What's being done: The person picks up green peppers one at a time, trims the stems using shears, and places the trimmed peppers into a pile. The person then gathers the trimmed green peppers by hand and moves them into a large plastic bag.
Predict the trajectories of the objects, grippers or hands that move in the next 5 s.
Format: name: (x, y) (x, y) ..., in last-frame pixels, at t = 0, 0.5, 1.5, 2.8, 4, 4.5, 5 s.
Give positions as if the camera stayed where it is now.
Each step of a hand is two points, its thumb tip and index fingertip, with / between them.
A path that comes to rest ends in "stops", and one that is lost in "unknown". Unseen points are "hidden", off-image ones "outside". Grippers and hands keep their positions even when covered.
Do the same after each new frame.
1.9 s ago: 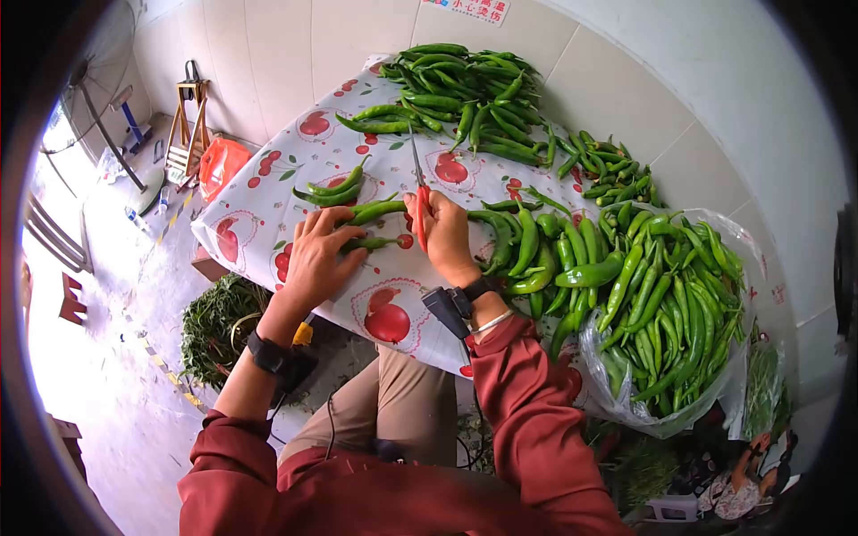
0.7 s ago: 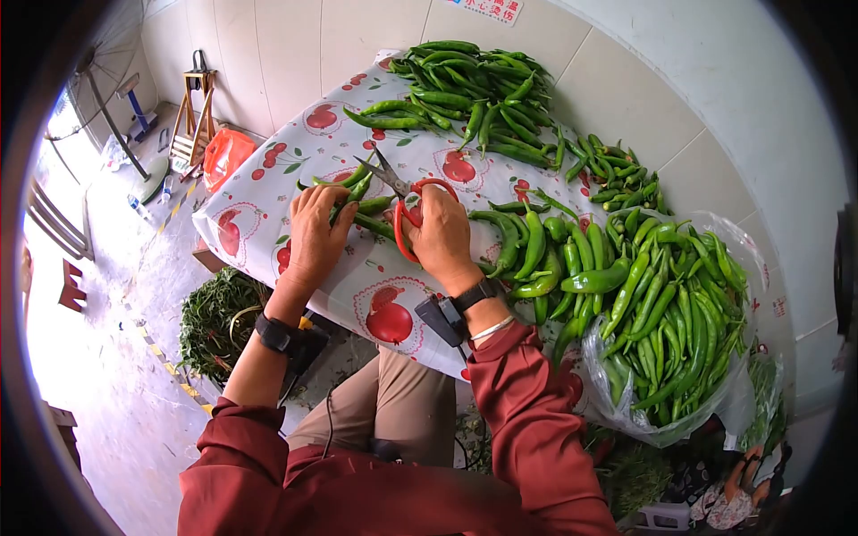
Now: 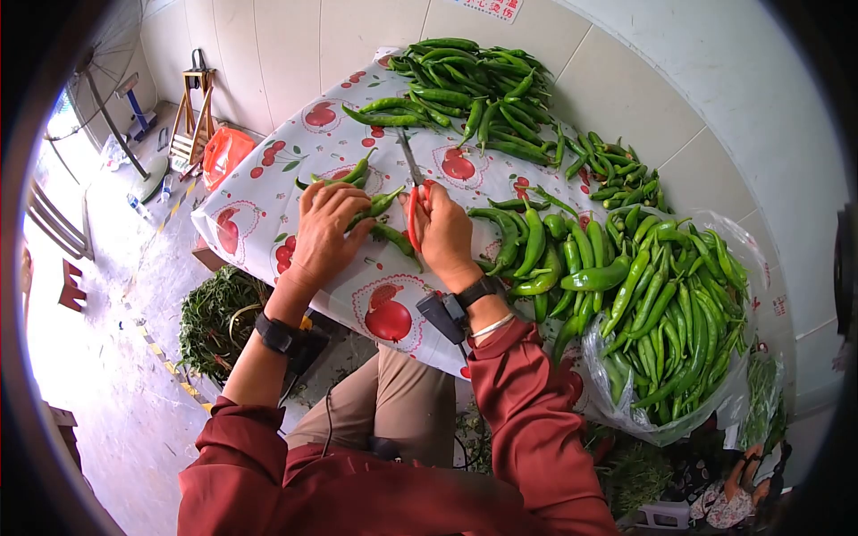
bunch of green peppers: (367, 208) (369, 205) (332, 189) (352, 193) (331, 183) (340, 185) (342, 186)
left hand: (367, 220)/(364, 200) (367, 223)/(366, 202) (333, 195)/(325, 193) (353, 213)/(349, 191) (329, 191)/(326, 183) (343, 195)/(345, 188) (346, 198)/(347, 187)
right hand: (402, 199)/(423, 198) (411, 189)/(428, 203) (383, 214)/(417, 194) (403, 195)/(423, 197) (390, 207)/(416, 201) (392, 205)/(417, 201) (399, 199)/(419, 201)

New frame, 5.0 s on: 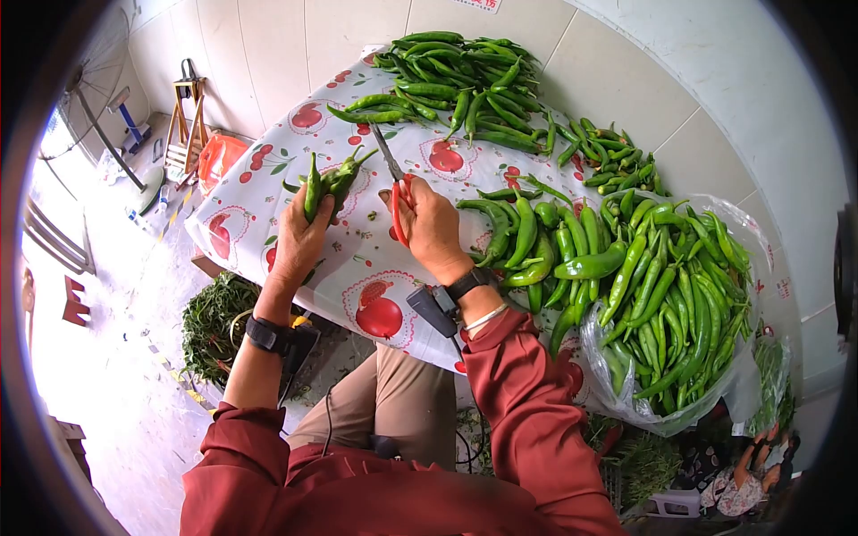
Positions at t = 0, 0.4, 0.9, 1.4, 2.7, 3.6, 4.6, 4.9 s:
bunch of green peppers: (327, 185) (326, 181) (332, 181) (282, 183) (280, 184) (302, 187) (335, 177) (344, 178)
left hand: (330, 197)/(333, 187) (328, 204)/(313, 182) (327, 210)/(313, 196) (312, 192)/(304, 184) (303, 189)/(313, 191) (328, 199)/(328, 194) (347, 205)/(336, 187) (349, 207)/(334, 187)
right hand: (384, 195)/(405, 196) (391, 190)/(411, 199) (393, 189)/(407, 198) (382, 195)/(406, 191) (368, 211)/(398, 189) (368, 209)/(396, 191) (389, 190)/(404, 199) (390, 190)/(404, 199)

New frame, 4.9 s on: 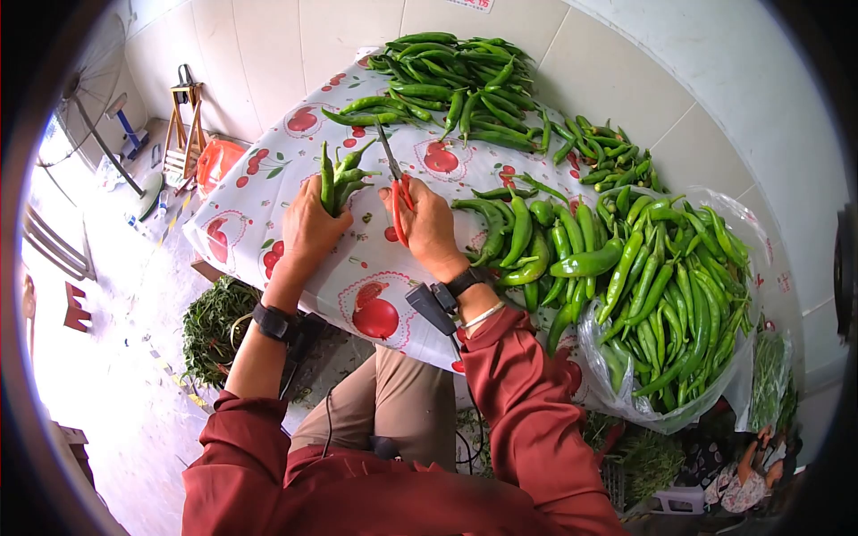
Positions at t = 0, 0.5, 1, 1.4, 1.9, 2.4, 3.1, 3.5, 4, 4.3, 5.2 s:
red-handled shears: (398, 182) (403, 179) (396, 183) (396, 182) (396, 183) (391, 185) (386, 173) (383, 173) (388, 181) (387, 182) (435, 171)
bunch of green peppers: (339, 181) (292, 190) (285, 196) (286, 197) (285, 196) (271, 188) (581, 158) (593, 187) (583, 212) (560, 206) (560, 206)
left hand: (344, 209)/(329, 190) (324, 195)/(313, 180) (316, 196)/(310, 178) (317, 199)/(312, 185) (316, 199)/(310, 188) (303, 192)/(299, 179) (603, 183)/(599, 188) (603, 220)/(604, 202) (594, 208)/(576, 188) (601, 202)/(567, 176) (401, 104)/(403, 83)
right hand: (384, 191)/(398, 201) (380, 188)/(404, 189) (376, 201)/(407, 188) (378, 198)/(409, 189) (386, 198)/(409, 197) (386, 202)/(405, 199) (391, 195)/(390, 193) (391, 192)/(392, 187) (386, 205)/(386, 196) (386, 205)/(390, 195) (418, 179)/(422, 190)

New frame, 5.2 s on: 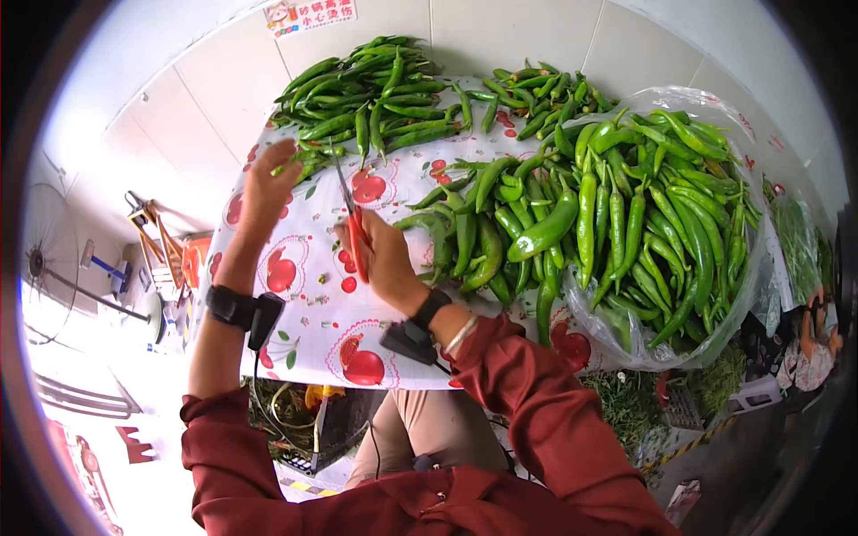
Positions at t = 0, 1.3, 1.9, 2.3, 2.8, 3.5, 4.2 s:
red-handled shears: (353, 214) (384, 225) (390, 219) (389, 219) (384, 224) (411, 202) (416, 206)
thin curved green pepper: hidden (458, 117) (458, 117) (458, 117) (458, 117) (458, 117) (414, 114)
handful of thick green peppers: (416, 133) (416, 133) (425, 134) (421, 133) (384, 162) (363, 175) (343, 189)
left hand: (297, 165)/(291, 142) (378, 159)/(384, 119) (418, 159)/(422, 106) (417, 152)/(420, 107) (375, 187)/(377, 138) (447, 145)/(455, 121) (384, 123)/(389, 123)
right hand: (339, 231)/(350, 238) (370, 249)/(376, 240) (370, 240)/(388, 237) (368, 239)/(389, 239) (370, 246)/(378, 240) (388, 228)/(395, 218) (397, 226)/(398, 216)

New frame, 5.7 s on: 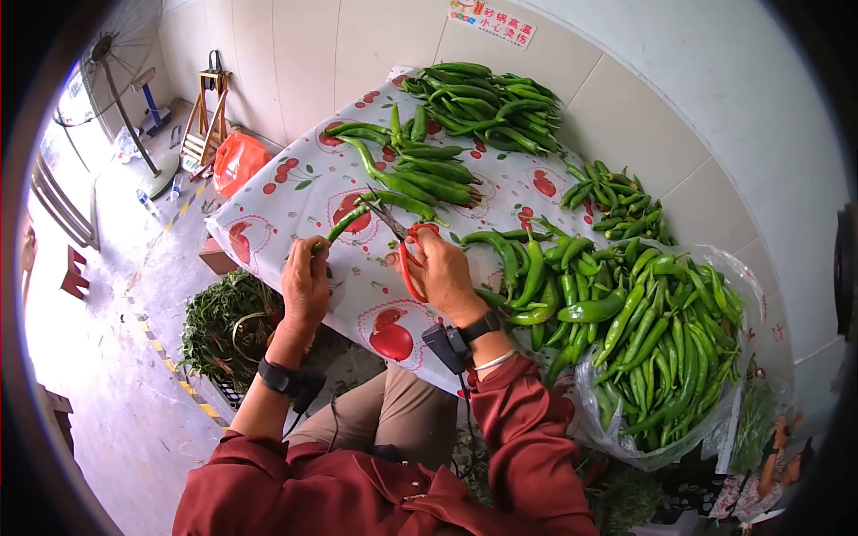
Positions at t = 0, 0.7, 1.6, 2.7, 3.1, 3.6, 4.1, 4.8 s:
red-handled shears: (402, 237) (400, 241) (402, 240) (412, 234) (438, 226) (459, 219) (458, 218) (419, 227)
light green pepper: hidden hidden hidden hidden hidden hidden (351, 130) (337, 201)
left hand: (321, 254)/(323, 245) (315, 252)/(320, 244) (316, 251)/(319, 244) (597, 316)/(640, 274) (444, 247)/(463, 227) (351, 169)/(376, 146) (349, 161)/(358, 151) (329, 221)/(331, 214)
right hand: (389, 260)/(414, 242) (386, 262)/(409, 251) (390, 259)/(410, 251) (429, 253)/(424, 240) (430, 229)/(440, 233) (441, 219)/(450, 241) (440, 218)/(451, 240) (400, 247)/(423, 237)

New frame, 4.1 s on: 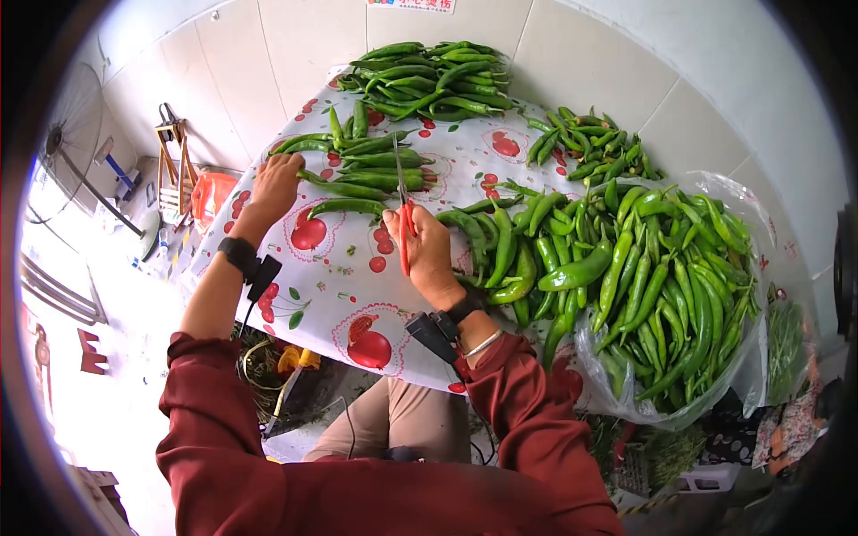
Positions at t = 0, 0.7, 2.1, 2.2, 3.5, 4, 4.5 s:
red-handled shears: (405, 208) (367, 228) (350, 258) (349, 259) (385, 222) (384, 228) (374, 228)
light green pepper: (288, 147) (284, 224) (281, 249) (281, 250) hidden (314, 166) (261, 206)
pair of green peppers: (308, 142) (308, 142) (308, 142) (308, 142) (325, 143) (322, 173) (291, 198)
left hand: (295, 178)/(301, 166) (280, 246)/(283, 238) (301, 250)/(291, 259) (300, 251)/(290, 259) (306, 155)/(308, 141) (312, 190)/(300, 180) (291, 226)/(286, 206)
right hand: (385, 213)/(404, 232) (350, 254)/(375, 237) (342, 284)/(352, 272) (344, 279)/(350, 272) (370, 233)/(375, 244) (370, 232)/(372, 236) (362, 247)/(368, 245)

